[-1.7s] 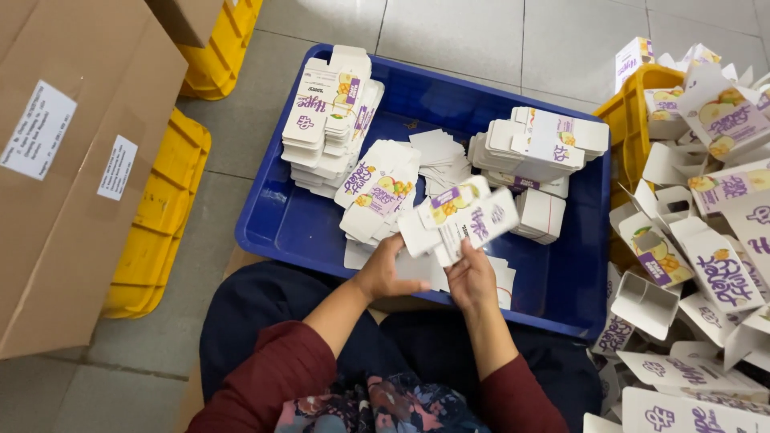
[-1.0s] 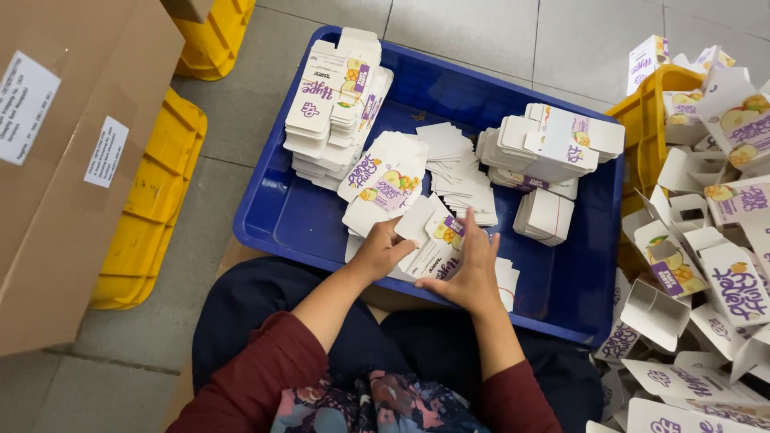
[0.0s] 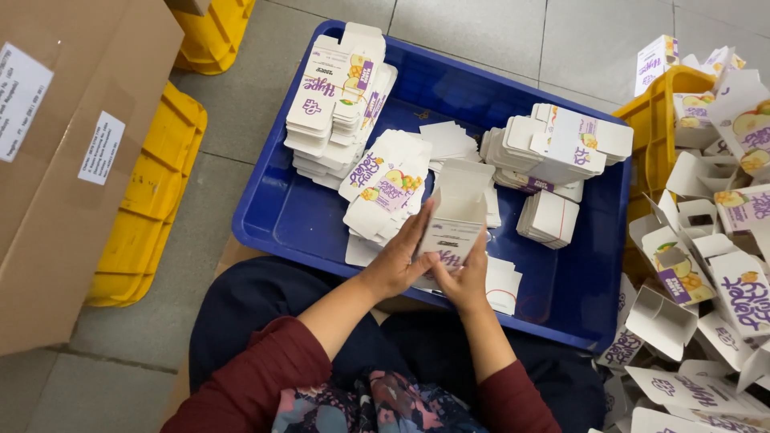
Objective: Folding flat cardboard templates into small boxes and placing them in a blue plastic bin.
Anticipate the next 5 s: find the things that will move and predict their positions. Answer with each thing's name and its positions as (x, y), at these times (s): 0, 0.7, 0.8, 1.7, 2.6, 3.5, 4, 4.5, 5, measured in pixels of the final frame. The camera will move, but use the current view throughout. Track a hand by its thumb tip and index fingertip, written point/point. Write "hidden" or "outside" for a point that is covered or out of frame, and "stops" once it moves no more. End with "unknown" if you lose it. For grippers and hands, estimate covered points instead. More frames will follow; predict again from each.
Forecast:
white and purple fruit-print carton: (455, 221) (446, 231) (443, 233) (429, 272) (424, 280) (421, 283) (421, 287) (419, 285) (418, 280)
left hand: (436, 251)/(431, 196) (434, 266)/(435, 221) (429, 267)/(430, 223) (434, 256)/(428, 226) (435, 263)/(435, 232) (433, 263)/(428, 223) (432, 267)/(437, 224) (429, 259)/(440, 224) (423, 250)/(434, 219)
right hand: (427, 258)/(481, 211) (430, 267)/(466, 229) (433, 267)/(457, 238) (468, 239)/(456, 243) (465, 241)/(458, 226) (460, 246)/(461, 235) (456, 248)/(458, 246) (452, 260)/(457, 241) (439, 264)/(458, 225)

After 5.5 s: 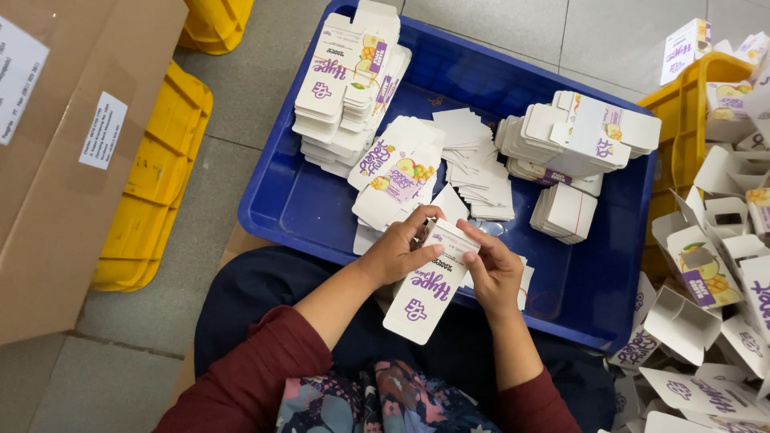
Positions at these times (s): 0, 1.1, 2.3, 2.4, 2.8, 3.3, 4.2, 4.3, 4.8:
white and purple fruit-print carton: (433, 277) (435, 254) (404, 166) (403, 166) (409, 169) (408, 167) (426, 183) (431, 178) (445, 198)
white cardboard insert: (450, 201) (450, 201) (444, 212) (442, 211) (443, 216) (465, 198) (493, 219) (493, 218) (530, 215)
left hand: (441, 249)/(445, 218) (423, 203)/(429, 199) (415, 203)/(390, 172) (417, 203)/(391, 173) (418, 207)/(394, 176) (418, 206)/(393, 173) (433, 236)/(425, 203) (431, 228)/(413, 194) (425, 233)/(417, 192)
right hand: (463, 252)/(467, 231) (445, 254)/(447, 232) (447, 234)/(463, 204) (436, 239)/(461, 201) (432, 245)/(456, 202) (455, 218)/(474, 194) (530, 214)/(476, 203) (530, 203)/(480, 198) (513, 224)/(531, 203)

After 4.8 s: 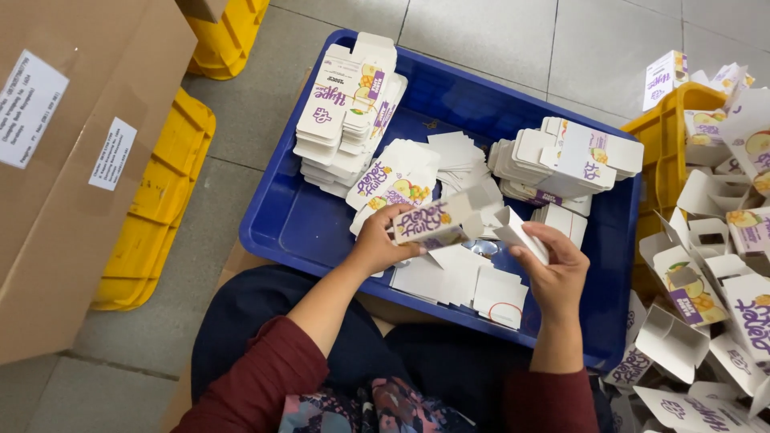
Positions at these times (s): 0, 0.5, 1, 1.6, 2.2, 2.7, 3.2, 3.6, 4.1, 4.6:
white and purple fruit-print carton: (440, 219) (446, 229) (438, 232) (429, 240) (425, 237) (428, 244) (430, 248) (429, 249) (428, 241) (426, 247)
white cardboard insert: (521, 236) (493, 239) (482, 251) (462, 251) (455, 247) hidden hidden hidden hidden hidden
left hand: (421, 253)/(413, 213) (425, 259)/(418, 217) (421, 241)/(411, 199) (416, 217)/(414, 189) (412, 215)/(413, 192) (414, 222)/(417, 202) (418, 226)/(420, 219) (416, 226)/(419, 219) stops
right hand: (505, 244)/(522, 224) (489, 247)/(500, 232) (483, 270)/(485, 245) (447, 274)/(454, 253) (446, 260)/(450, 245) (438, 268)/(440, 258) (451, 274)/(448, 269) (451, 272)/(443, 266) (456, 268)/(450, 248) (452, 271)/(443, 266)

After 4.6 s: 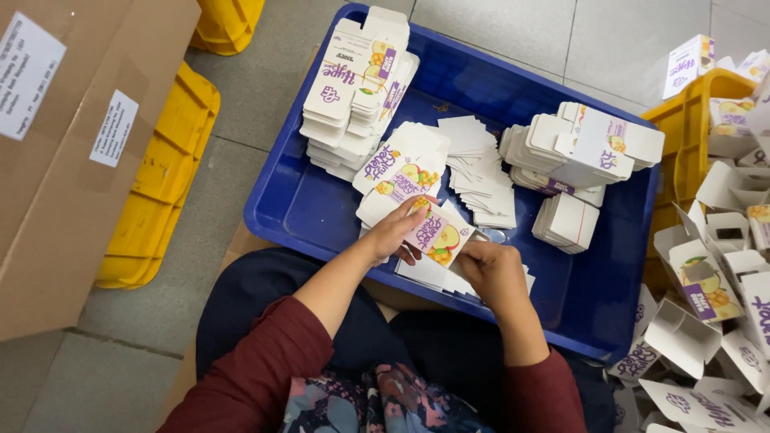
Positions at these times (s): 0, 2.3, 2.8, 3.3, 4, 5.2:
white and purple fruit-print carton: (401, 170) (405, 176) (404, 172) (432, 193) (476, 365) outside
left hand: (423, 208)/(428, 199) (385, 241)/(389, 195) (392, 225)/(396, 195) (403, 252)/(404, 197) outside/(448, 387) outside

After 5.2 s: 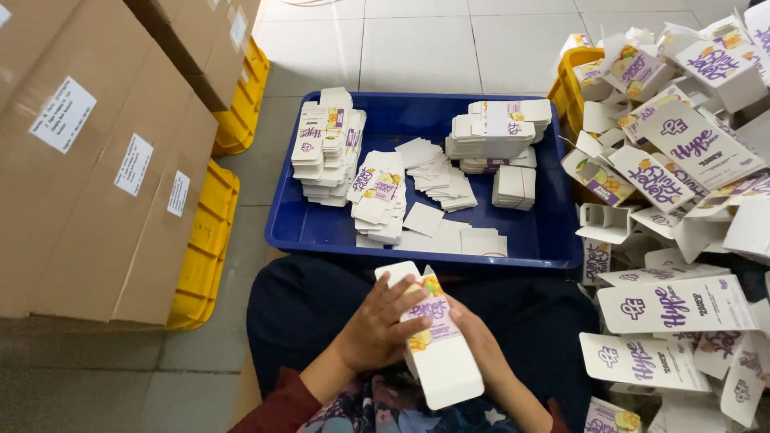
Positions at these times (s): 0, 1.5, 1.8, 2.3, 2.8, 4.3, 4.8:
white and purple fruit-print carton: (431, 331) (421, 295) (421, 280) stops
left hand: (421, 338)/(432, 315) (409, 288)/(409, 270) (413, 281)/(411, 262) (416, 276)/(414, 248) (417, 281)/(406, 244) (421, 275)/(416, 251) (425, 273)/(415, 224)
right hand: (463, 309)/(446, 296) (441, 310)/(436, 289) (481, 249)/(469, 231) (454, 282)/(442, 256) (447, 279)/(439, 261) (435, 275)/(422, 258) (434, 274)/(418, 255)

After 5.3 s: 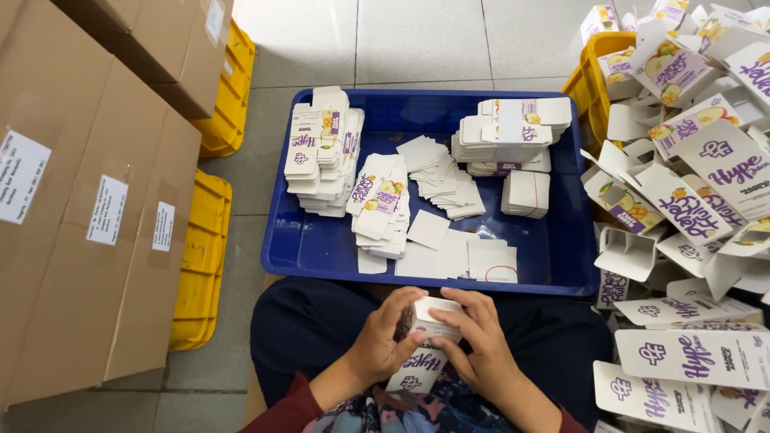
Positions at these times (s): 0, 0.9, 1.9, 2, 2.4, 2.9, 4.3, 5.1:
white and purple fruit-print carton: (425, 342) (398, 307) (359, 285) (359, 285) (360, 285) (367, 282) (377, 301) (408, 313)
white cardboard insert: (491, 260) (491, 260) (485, 245) (485, 244) (493, 234) (444, 385) (473, 307) (450, 337)
left hand: (426, 334)/(424, 294) (396, 361)/(402, 308) (364, 319)/(369, 291) (365, 319)/(369, 290) (365, 319)/(368, 291) (371, 317)/(374, 287) (403, 304)/(361, 265) (398, 299)/(399, 311)
right hand: (433, 344)/(428, 313) (415, 322)/(413, 284) (495, 230)/(496, 233) (496, 226)/(496, 229) (505, 232)/(503, 216) (463, 400)/(434, 375) (495, 345)/(495, 284) (447, 358)/(438, 319)

